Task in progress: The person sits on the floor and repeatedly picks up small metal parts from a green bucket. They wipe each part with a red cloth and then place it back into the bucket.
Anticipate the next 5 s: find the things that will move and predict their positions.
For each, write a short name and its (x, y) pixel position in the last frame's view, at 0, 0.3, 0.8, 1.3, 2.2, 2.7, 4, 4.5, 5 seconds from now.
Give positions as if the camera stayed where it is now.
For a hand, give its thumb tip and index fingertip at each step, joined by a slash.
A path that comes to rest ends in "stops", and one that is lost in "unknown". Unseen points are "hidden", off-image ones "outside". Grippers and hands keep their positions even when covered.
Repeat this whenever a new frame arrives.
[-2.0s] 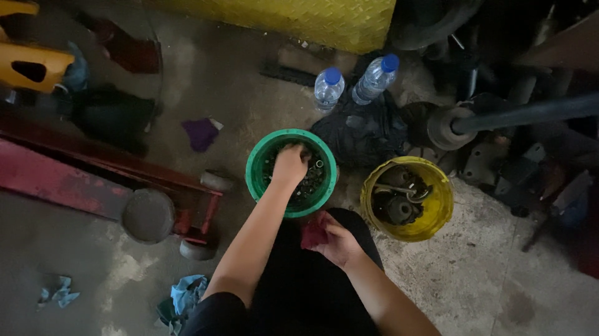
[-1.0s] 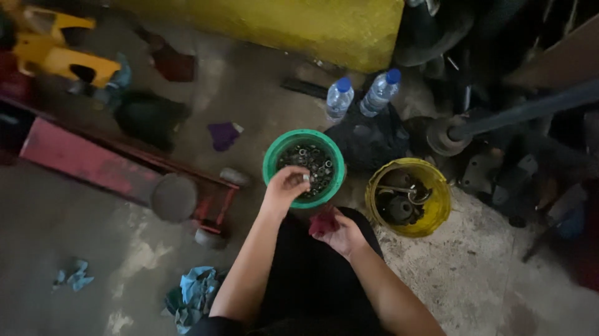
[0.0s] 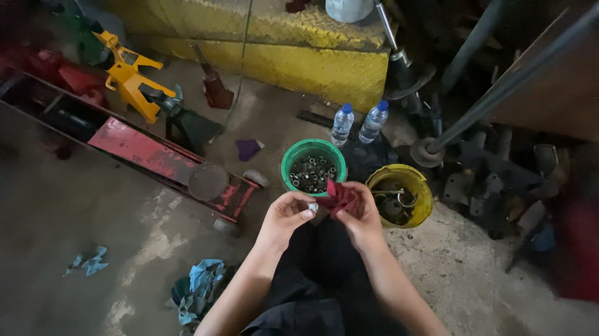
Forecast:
red cloth: (341, 199) (329, 207) (336, 207) (338, 210) (330, 219) (334, 215) (332, 220) (332, 201) (337, 210)
small metal nut: (313, 207) (315, 213) (325, 210) (328, 210) hidden hidden (325, 203) (326, 209) (326, 210)
left hand: (312, 213)/(311, 202) (317, 215)/(310, 210) (324, 218)/(317, 208) (326, 214)/(330, 203) (323, 226)/(325, 215) (329, 221)/(329, 208) (324, 210)/(324, 198) stops
right hand: (337, 212)/(346, 184) (335, 222)/(331, 208) (335, 218)/(341, 207) (341, 212)/(343, 200) (337, 231)/(328, 212) (333, 224)/(335, 207) (341, 212)/(329, 201) (331, 217)/(331, 198) (326, 219)/(333, 204)

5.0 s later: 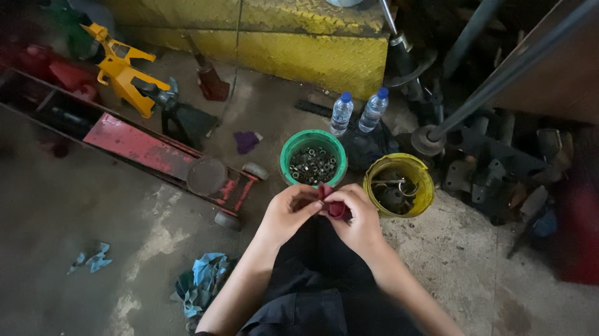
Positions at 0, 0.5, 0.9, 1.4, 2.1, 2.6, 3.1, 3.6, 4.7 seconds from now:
small metal nut: (323, 204) (318, 196) (323, 200) (325, 202) (323, 198) (319, 193) (304, 186) hidden hidden
left hand: (319, 205)/(319, 194) (317, 204)/(317, 190) (320, 208)/(323, 188) (319, 208)/(324, 186) (318, 203)/(324, 186) (316, 200)/(321, 181) (304, 190)/(304, 185) (308, 171)/(313, 163) (313, 168)/(314, 156)
right hand: (323, 213)/(329, 198) (331, 210)/(337, 197) (345, 202)/(342, 187) (334, 208)/(334, 191) (335, 203)/(333, 190) (333, 200)/(330, 189) (335, 205)/(330, 201) (333, 205)/(321, 201) (331, 200)/(320, 197)

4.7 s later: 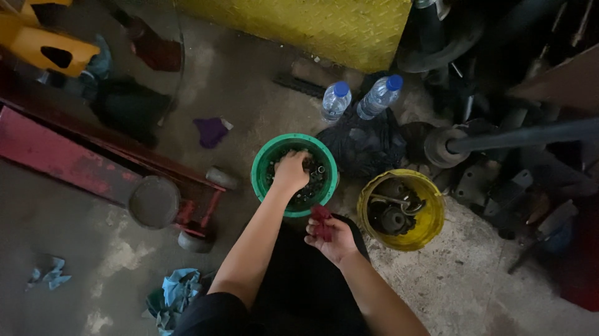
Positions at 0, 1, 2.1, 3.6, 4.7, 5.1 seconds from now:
red cloth: (321, 222) (324, 225) (322, 213) (322, 293) (324, 285) (325, 270)
small metal nut: hidden hidden (277, 228) (307, 316) (307, 311) (306, 279)
left hand: (305, 172)/(307, 155) (318, 165)/(313, 162) (276, 233)/(274, 225) (300, 321)/(305, 321) (302, 311)/(306, 310) (301, 284)/(306, 274)
right hand: (327, 219)/(314, 211) (330, 221)/(316, 211) (327, 210)/(319, 211) (326, 297)/(316, 273) (320, 293)/(314, 271) (316, 277)/(322, 263)

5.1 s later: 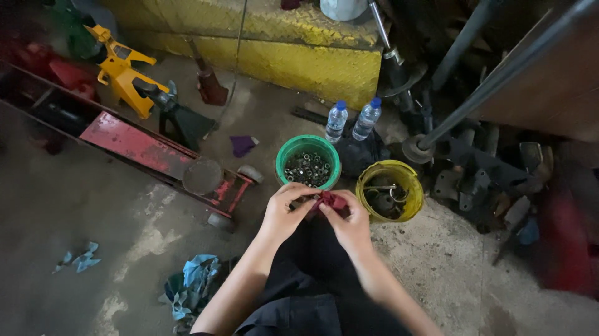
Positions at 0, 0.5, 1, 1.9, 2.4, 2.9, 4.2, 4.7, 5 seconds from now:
red cloth: (329, 202) (320, 203) (321, 207) (322, 196) (326, 207) (326, 198) (316, 213) stops
small metal nut: (316, 197) (311, 198) (313, 197) (313, 189) (314, 197) (304, 191) hidden hidden hidden
left hand: (313, 203)/(317, 191) (308, 202)/(309, 194) (308, 198)/(311, 191) (311, 192)/(312, 186) (310, 202)/(312, 193) (303, 195)/(302, 190) (310, 169)/(312, 166) (317, 176)/(322, 170) (316, 179)/(321, 174)
right hand: (323, 206)/(328, 196) (318, 211)/(320, 197) (325, 203)/(319, 200) (323, 205)/(322, 191) (331, 201)/(325, 199) (333, 196)/(329, 196) (321, 210)/(316, 209) stops

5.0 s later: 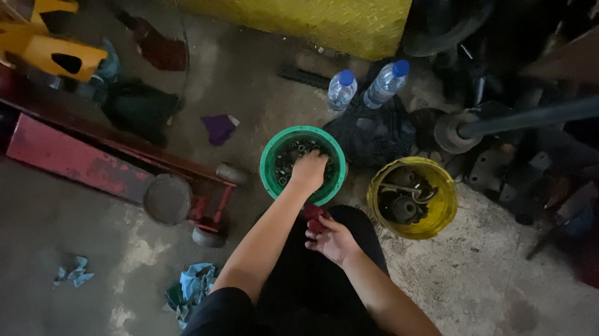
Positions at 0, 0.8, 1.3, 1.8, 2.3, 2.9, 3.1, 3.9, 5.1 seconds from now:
red cloth: (314, 218) (313, 220) (317, 217) (319, 219) (317, 241) (334, 274) (338, 300) (329, 289) (334, 292)
small metal nut: hidden (327, 169) (316, 184) (304, 217) (306, 239) (315, 298) (316, 315) (314, 287) (311, 286)
left hand: (318, 170)/(324, 161) (325, 171)/(323, 166) (311, 184)/(316, 176) (299, 221)/(303, 210) (307, 245)/(304, 234) (312, 301)/(314, 291) (308, 314)/(315, 311) (313, 295)/(310, 280) (307, 290)/(308, 281)
right hand: (322, 215)/(315, 212) (320, 218)/(313, 215) (324, 214)/(316, 217) (326, 218)/(324, 210) (319, 243)/(319, 230) (341, 270)/(331, 260) (349, 298)/(331, 295) (331, 290)/(331, 270) (346, 291)/(331, 289)

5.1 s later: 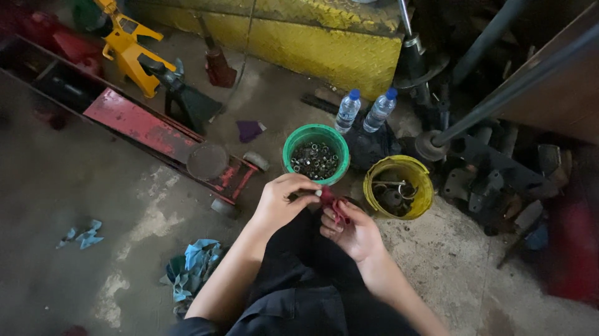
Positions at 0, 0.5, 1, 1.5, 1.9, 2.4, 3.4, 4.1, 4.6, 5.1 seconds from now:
red cloth: (333, 204) (329, 213) (325, 209) (336, 221) (332, 221) (326, 212) (327, 223) (322, 228) (334, 215) (326, 203)
small metal nut: (318, 193) (316, 194) (315, 200) (321, 207) (320, 204) (316, 201) (317, 203) (317, 200) (319, 203) (303, 190)
left hand: (314, 199)/(316, 187) (315, 198)/(314, 191) (314, 203)/(314, 198) (315, 213)/(320, 201) (317, 210)/(317, 198) (315, 203)/(312, 201) (315, 207)/(313, 199) (316, 206)/(316, 197) (314, 211)/(318, 199) (303, 195)/(303, 185)
right hand: (343, 203)/(332, 203) (332, 213)/(328, 197) (330, 222)/(322, 204) (343, 216)/(329, 210) (338, 218)/(327, 208) (329, 223)/(322, 204) (327, 228)/(327, 204) (322, 232)/(324, 204) (345, 214)/(329, 212) (335, 202)/(327, 201)

